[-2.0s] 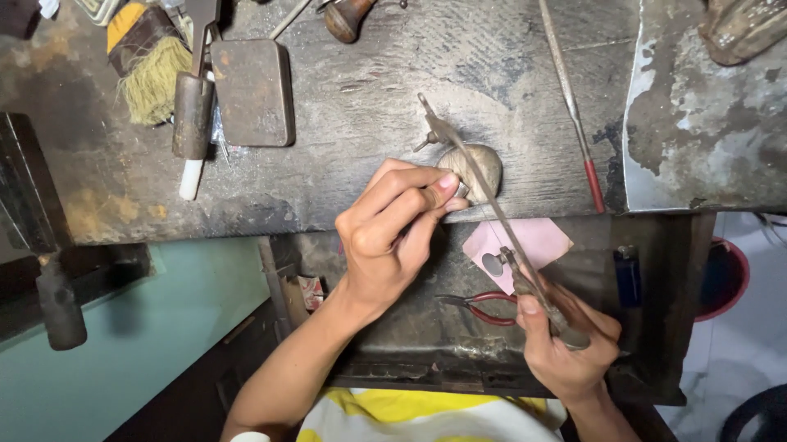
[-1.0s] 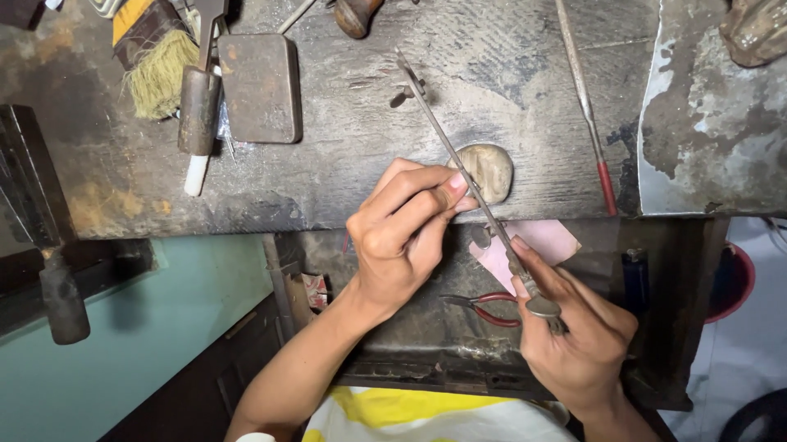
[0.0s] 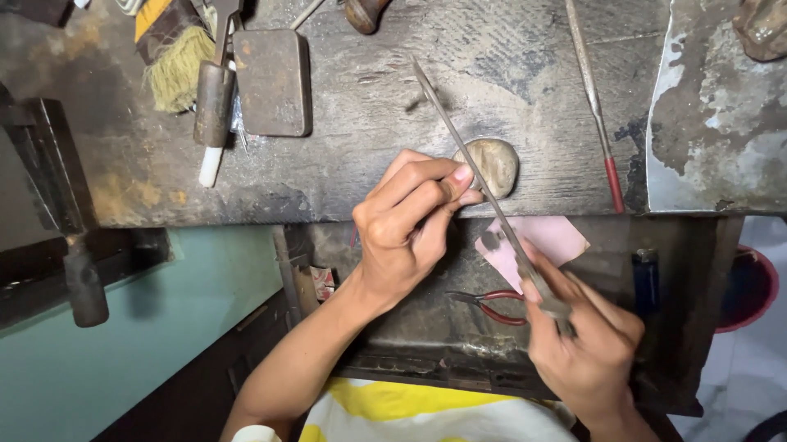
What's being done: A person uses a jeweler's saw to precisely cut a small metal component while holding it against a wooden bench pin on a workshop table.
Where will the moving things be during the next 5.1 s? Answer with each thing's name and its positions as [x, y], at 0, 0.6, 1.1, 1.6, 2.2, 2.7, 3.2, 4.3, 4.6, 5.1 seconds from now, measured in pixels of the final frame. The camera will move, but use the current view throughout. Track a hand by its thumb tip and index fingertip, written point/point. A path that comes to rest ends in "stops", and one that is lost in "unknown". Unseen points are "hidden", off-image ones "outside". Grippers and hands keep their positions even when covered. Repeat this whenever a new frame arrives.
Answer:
jeweler's saw: [493, 203] [504, 213] [511, 207] [486, 193] [484, 192] [488, 202] [489, 203] [495, 200] [516, 209] [494, 195]
right hand: [533, 281]/[534, 259] [538, 288]/[544, 268] [548, 291]/[556, 273] [532, 269]/[532, 250] [520, 274]/[524, 254] [525, 280]/[528, 258] [528, 283]/[531, 259] [530, 281]/[534, 258] [543, 303]/[555, 287] [537, 276]/[538, 257]

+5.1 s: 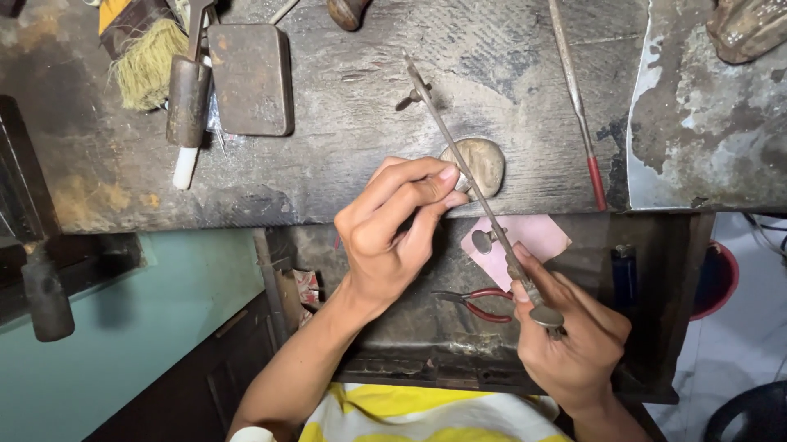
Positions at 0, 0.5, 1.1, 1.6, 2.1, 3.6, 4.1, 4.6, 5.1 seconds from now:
jeweler's saw: [480, 195] [474, 193] [485, 214] [495, 220] [507, 219] [489, 216] [455, 213] [460, 228] [474, 229]
right hand: [523, 275]/[524, 257] [515, 272]/[518, 250] [528, 293]/[528, 272] [531, 290]/[530, 271] [541, 304]/[545, 284] [535, 290]/[530, 265] [544, 276]/[521, 259] [535, 292]/[522, 272] [544, 291]/[525, 274]

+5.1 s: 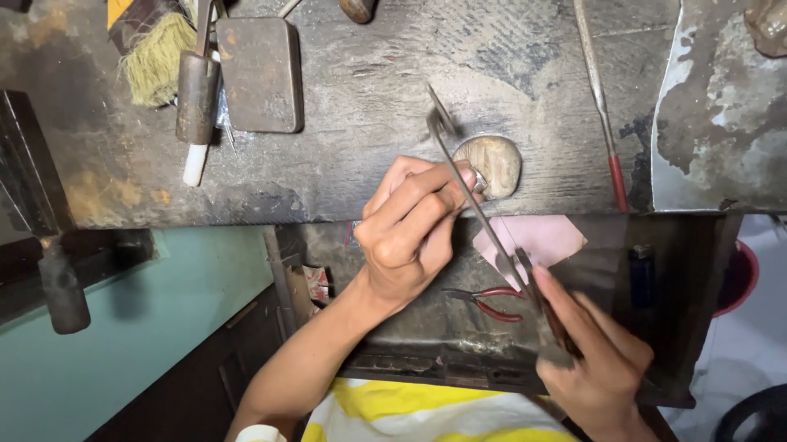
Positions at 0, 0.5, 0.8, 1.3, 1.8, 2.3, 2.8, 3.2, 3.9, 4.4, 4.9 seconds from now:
jeweler's saw: [488, 228] [491, 234] [488, 235] [490, 232] [497, 230] [490, 198] [492, 205] [494, 209] [546, 176] [558, 169] [561, 222]
left hand: [461, 191]/[471, 188] [459, 192]/[470, 186] [456, 190]/[471, 187] [455, 189]/[468, 191] [464, 189]/[458, 197] [469, 186]/[470, 182] [469, 190]/[470, 177] [469, 188]/[470, 176] [478, 188]/[479, 173] [465, 191]/[476, 170] [466, 192]/[478, 170]
right hand: [560, 293]/[541, 275] [590, 315]/[548, 279] [581, 301]/[546, 278] [565, 299]/[545, 272] [590, 306]/[558, 288] [541, 278]/[544, 254] [541, 274]/[546, 257] [541, 280]/[544, 259] [530, 293]/[527, 273] [541, 291]/[538, 261] [560, 320]/[554, 298]

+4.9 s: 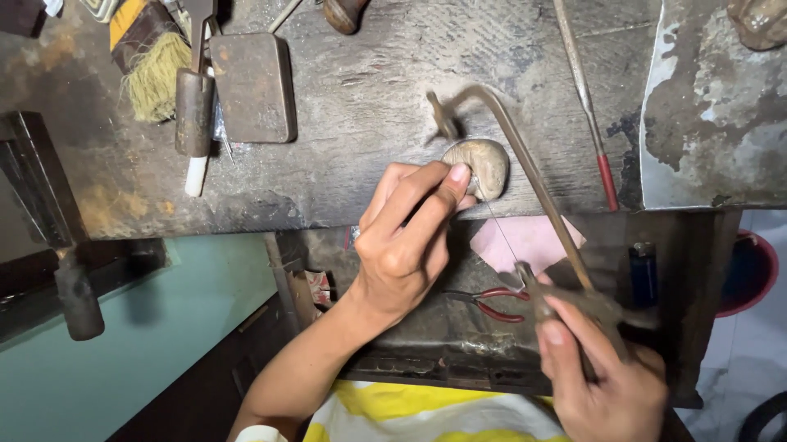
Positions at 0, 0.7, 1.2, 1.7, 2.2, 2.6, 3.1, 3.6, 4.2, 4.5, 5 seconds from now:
jeweler's saw: [556, 221] [550, 223] [575, 223] [571, 172] [576, 202] [576, 220] [545, 180] [547, 225] [538, 184] [539, 182] [535, 193]
right hand: [556, 320]/[550, 298] [553, 318]/[544, 297] [559, 328]/[554, 307] [541, 295]/[533, 263] [537, 315]/[534, 286] [543, 321]/[538, 302] [529, 297]/[527, 279] [534, 310]/[531, 293] [536, 295]/[533, 275] [534, 295]/[531, 277] [540, 302]/[532, 282]

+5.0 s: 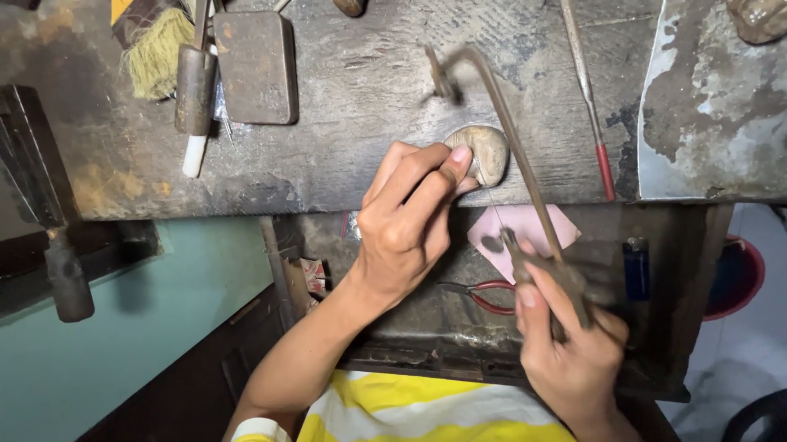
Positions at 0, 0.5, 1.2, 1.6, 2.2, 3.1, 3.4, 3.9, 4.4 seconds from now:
jeweler's saw: [531, 184] [543, 214] [542, 184] [524, 182] [541, 210] [530, 177] [542, 206] [528, 193] [544, 213]
right hand: [534, 291]/[527, 272] [540, 300]/[535, 281] [541, 287]/[540, 261] [533, 281]/[529, 261] [546, 299]/[539, 278] [540, 279]/[533, 258] [547, 291]/[535, 269] stops

